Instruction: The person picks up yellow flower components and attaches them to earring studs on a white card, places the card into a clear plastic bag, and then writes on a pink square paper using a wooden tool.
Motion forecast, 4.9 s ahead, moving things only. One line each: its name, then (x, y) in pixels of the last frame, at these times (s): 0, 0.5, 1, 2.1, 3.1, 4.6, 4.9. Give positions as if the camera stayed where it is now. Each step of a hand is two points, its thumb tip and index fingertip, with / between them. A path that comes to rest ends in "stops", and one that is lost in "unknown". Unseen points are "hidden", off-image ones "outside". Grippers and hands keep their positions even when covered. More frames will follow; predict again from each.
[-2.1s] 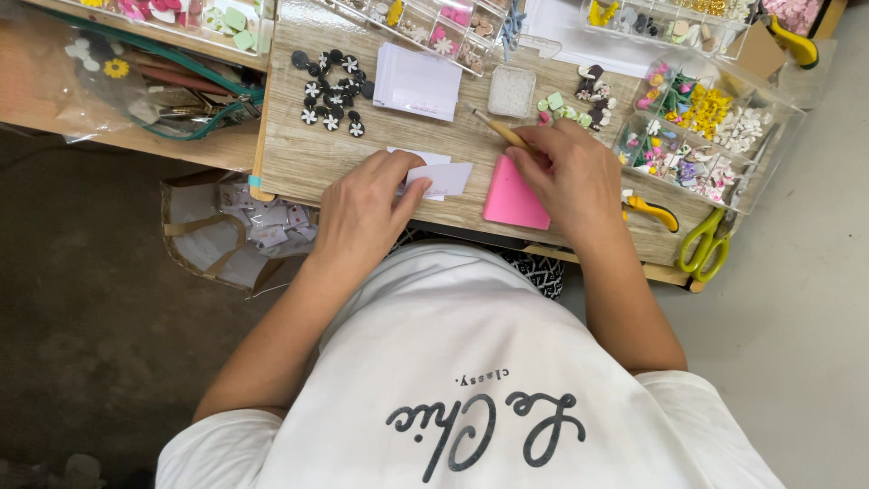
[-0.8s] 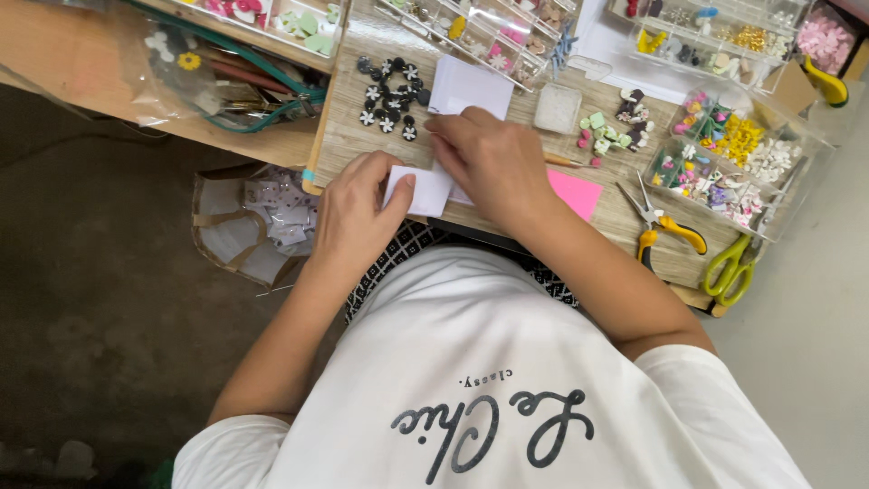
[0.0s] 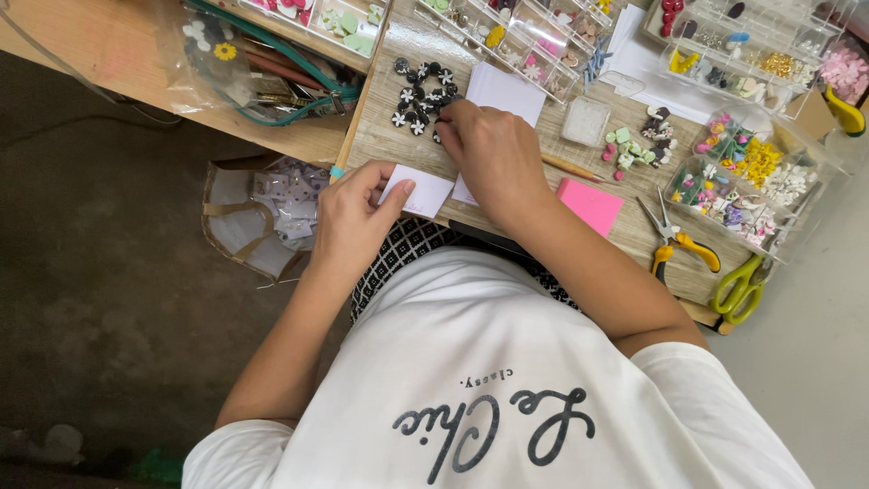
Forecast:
white earring display card: (417, 192) (453, 161) (541, 168) (595, 184) (572, 187) (581, 186) (581, 186)
black earring with white flower: (439, 134) (493, 159) (533, 182) (574, 177) (551, 185) (559, 183) (560, 183)
left hand: (403, 183)/(399, 181) (421, 157)/(432, 147) (514, 168)/(531, 146) (582, 176)/(583, 154) (556, 186)/(552, 174) (564, 183)/(563, 174) (566, 185)/(563, 174)
right hand: (448, 129)/(450, 123) (499, 157)/(504, 148) (544, 175)/(546, 168) (656, 154)/(657, 147) (601, 124)/(609, 129) (595, 131)/(606, 129) (594, 131)/(602, 135)

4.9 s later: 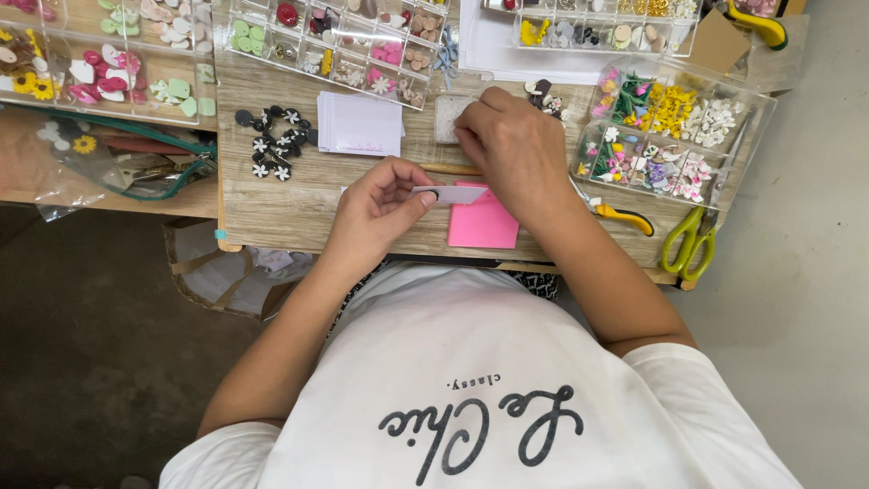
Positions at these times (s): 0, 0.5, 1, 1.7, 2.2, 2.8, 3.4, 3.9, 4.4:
white earring display card: (449, 194) (450, 196) (450, 194) (453, 184) (464, 191) (462, 184) (460, 193) (460, 204) (463, 209)
right hand: (461, 127)/(470, 130) (469, 129)/(476, 125) (478, 135)/(479, 137) (472, 128)/(472, 124) (458, 137)/(463, 131) (466, 133)/(472, 134) (457, 176)/(456, 174) (455, 183)/(450, 177) (456, 186)/(452, 180)

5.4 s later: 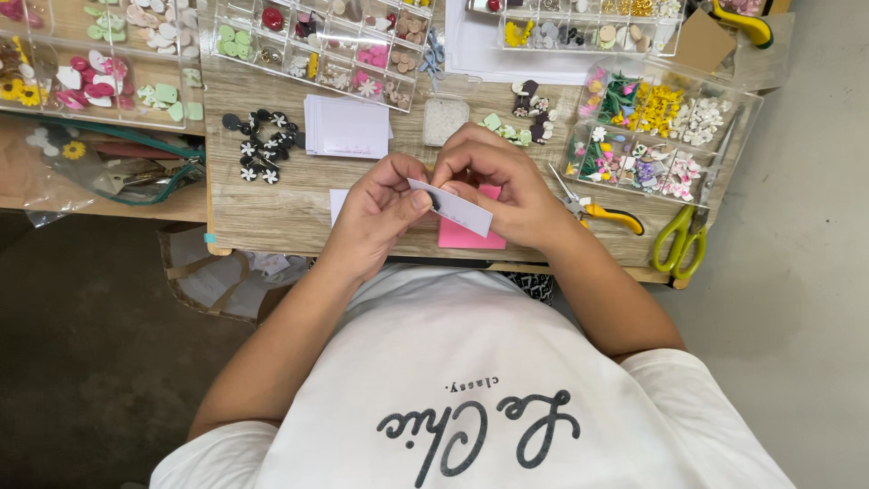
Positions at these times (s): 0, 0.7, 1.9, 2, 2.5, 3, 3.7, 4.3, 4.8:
white earring display card: (451, 206) (446, 210) (413, 222) (407, 225) (350, 233) (327, 255) (241, 234) (249, 223) (288, 214)
black earring with white flower: (433, 200) (431, 202) (398, 214) (390, 216) hidden hidden (226, 240) (233, 230) (273, 221)
black earring with white flower: hidden hidden hidden hidden hidden hidden hidden (281, 173) (321, 187)
left hand: (425, 193)/(421, 183) (425, 192)/(419, 181) (390, 207)/(394, 194) (380, 205)/(382, 193) (328, 215)/(334, 201) (304, 237)/(312, 226) (217, 230)/(221, 222) (202, 221)/(236, 191) (246, 207)/(285, 171)
right hand: (439, 186)/(437, 185) (438, 187)/(435, 186) (392, 204)/(397, 199) (385, 207)/(391, 201) (317, 222)/(327, 212) (288, 244)/(296, 238) (262, 179)/(262, 161) (291, 172)/(260, 157) (317, 199)/(320, 175)

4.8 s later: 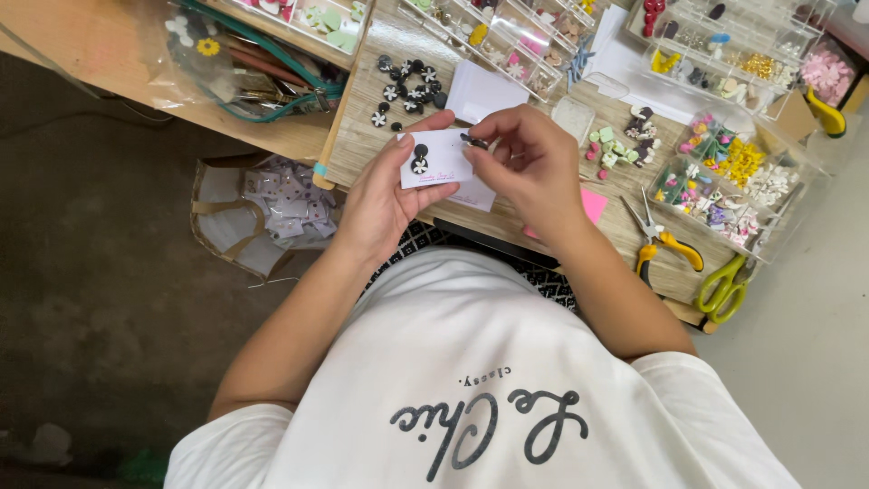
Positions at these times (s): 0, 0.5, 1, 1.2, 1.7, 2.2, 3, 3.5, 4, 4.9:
white earring display card: (436, 158) (463, 151) (479, 152) (490, 154) (508, 184) (526, 185) (530, 190) (534, 188) (534, 186) (534, 178)
black earring with white flower: (420, 160) (453, 154) (469, 156) (480, 159) (495, 179) (512, 182) (515, 180) (519, 179) (519, 176) (520, 171)
black earring with white flower: (474, 141) (488, 143) (508, 148) (520, 151) (528, 188) (544, 193) (546, 197) (549, 197) (549, 193) (548, 187)
left hand: (408, 138)/(443, 118) (450, 138)/(474, 118) (466, 138)/(489, 117) (479, 142)/(502, 122) (531, 181)/(526, 156) (549, 183)/(543, 163) (550, 180)/(549, 169) (551, 178)/(553, 173) (552, 176)/(554, 169) (552, 176)/(549, 161)
right hand: (466, 151)/(477, 130) (484, 153)/(487, 145) (507, 151)/(509, 137) (519, 153)/(524, 141) (553, 167)/(552, 158) (611, 149)/(611, 141) (585, 133)/(589, 135) (577, 129)/(587, 128) (584, 125)/(590, 128) (589, 147)/(597, 145)

